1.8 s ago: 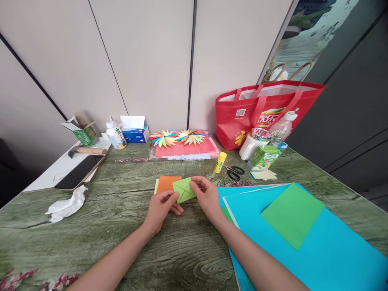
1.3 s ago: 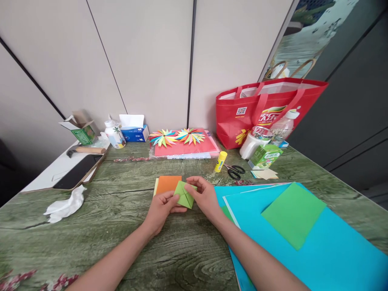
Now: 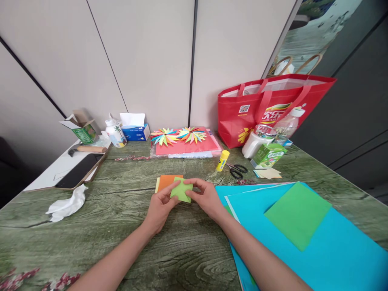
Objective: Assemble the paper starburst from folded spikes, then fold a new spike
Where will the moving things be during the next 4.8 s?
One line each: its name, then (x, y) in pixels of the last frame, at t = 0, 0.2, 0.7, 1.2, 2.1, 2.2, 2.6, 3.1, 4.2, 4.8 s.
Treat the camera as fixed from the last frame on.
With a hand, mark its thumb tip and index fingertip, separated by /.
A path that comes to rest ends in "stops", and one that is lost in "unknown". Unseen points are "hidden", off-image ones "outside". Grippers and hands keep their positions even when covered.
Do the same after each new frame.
left hand: (181, 196)/(181, 181) (180, 194)/(180, 182) (174, 189)/(168, 179) (180, 194)/(180, 188) (183, 198)/(185, 188) (183, 198)/(184, 187) (177, 192)/(178, 182) (178, 193)/(180, 184) (183, 197)/(182, 189) (179, 192)/(181, 193)
right hand: (187, 192)/(184, 184) (187, 191)/(185, 185) (185, 195)/(180, 188) (184, 195)/(183, 187) (187, 191)/(187, 185) (187, 191)/(186, 186) (188, 194)/(179, 192) (183, 194)/(182, 196) (183, 197)/(184, 193) (184, 194)/(183, 188)

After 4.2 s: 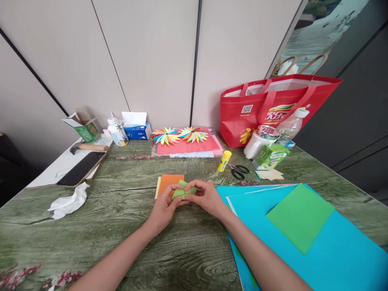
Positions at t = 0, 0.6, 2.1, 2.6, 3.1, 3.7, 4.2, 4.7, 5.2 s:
left hand: (185, 197)/(184, 189) (180, 192)/(182, 192) (178, 190)/(182, 192) (181, 193)/(183, 194) (181, 193)/(182, 193) (181, 192)/(183, 192) (184, 197)/(184, 200) (188, 199)/(185, 200) (187, 199)/(185, 201)

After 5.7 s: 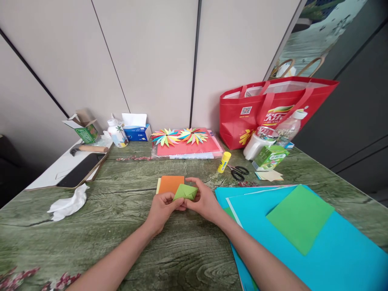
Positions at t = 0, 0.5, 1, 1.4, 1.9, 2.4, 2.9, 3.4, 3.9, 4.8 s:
small light green folded paper: (186, 192) (183, 191) (184, 191) (186, 193) (189, 189) (185, 193) (183, 197) stops
left hand: (186, 199)/(184, 204) (184, 198)/(183, 201) (185, 198)/(184, 201) (187, 202)/(184, 196) (184, 198)/(180, 186) (183, 193)/(181, 199) (184, 194)/(182, 198) (185, 195)/(184, 199) (183, 194)/(182, 202) (190, 203)/(187, 205)
right hand: (185, 202)/(185, 182) (190, 198)/(186, 181) (185, 198)/(185, 182) (186, 197)/(185, 186) (189, 193)/(189, 185) (186, 194)/(187, 188) (185, 192)/(183, 193) (186, 194)/(186, 198) (183, 194)/(181, 191) (187, 190)/(184, 194)

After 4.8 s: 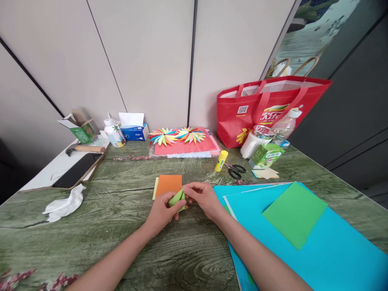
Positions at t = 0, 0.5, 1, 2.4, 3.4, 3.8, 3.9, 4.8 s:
small light green folded paper: (178, 199) (179, 200) (181, 202) (181, 201) (182, 201) (183, 203) (183, 203) (182, 206)
left hand: (187, 201)/(184, 204) (187, 201)/(184, 206) (183, 195)/(187, 203) (189, 203)/(191, 206) (188, 202)/(191, 206) (187, 202)/(193, 209) (188, 204)/(192, 211) (191, 206)/(192, 213)
right hand: (184, 189)/(181, 193) (182, 193)/(185, 188) (183, 194)/(182, 190) (185, 194)/(183, 184) (182, 195)/(184, 195) (182, 196)/(184, 196) (181, 197)/(184, 196) (183, 191)/(185, 195)

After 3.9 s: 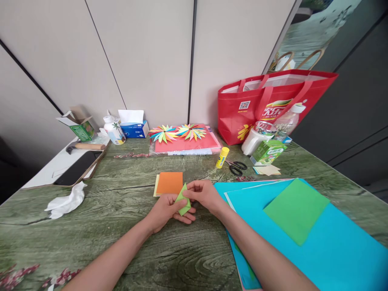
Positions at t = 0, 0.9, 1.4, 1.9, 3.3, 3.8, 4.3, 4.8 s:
small light green folded paper: (184, 200) (183, 203) (177, 193) (177, 194) (183, 198) (181, 195) (183, 207) (178, 201)
left hand: (189, 201)/(193, 207) (192, 203)/(193, 210) (185, 195)/(186, 198) (184, 194)/(180, 188) (189, 199)/(180, 181) (186, 195)/(178, 181) (180, 192)/(176, 200) (172, 187)/(170, 196)
right hand: (182, 193)/(184, 193) (184, 188)/(186, 192) (182, 189)/(183, 194) (182, 195)/(182, 195) (183, 187)/(185, 192) (182, 189)/(185, 192) (182, 198)/(185, 201) (186, 199)/(184, 201)

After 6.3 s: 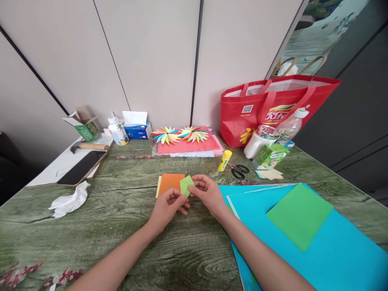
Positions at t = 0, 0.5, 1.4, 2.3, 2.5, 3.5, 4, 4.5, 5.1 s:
small light green folded paper: (186, 186) (183, 196) (182, 196) (184, 201) (184, 201) (182, 200) (183, 204) (181, 193) (181, 184)
left hand: (187, 194)/(183, 197) (182, 194)/(180, 192) (181, 194)/(181, 194) (183, 194)/(180, 195) (183, 195)/(180, 197) (182, 193)/(181, 195) (182, 195)/(182, 198) (181, 191)/(177, 187) (180, 191)/(176, 186)
right hand: (188, 188)/(191, 181) (185, 193)/(186, 190) (187, 192)/(185, 194) (185, 193)/(184, 195) (186, 193)/(184, 195) (184, 193)/(185, 192) (184, 194)/(187, 196) (185, 192)/(186, 190) (187, 189)/(186, 186)

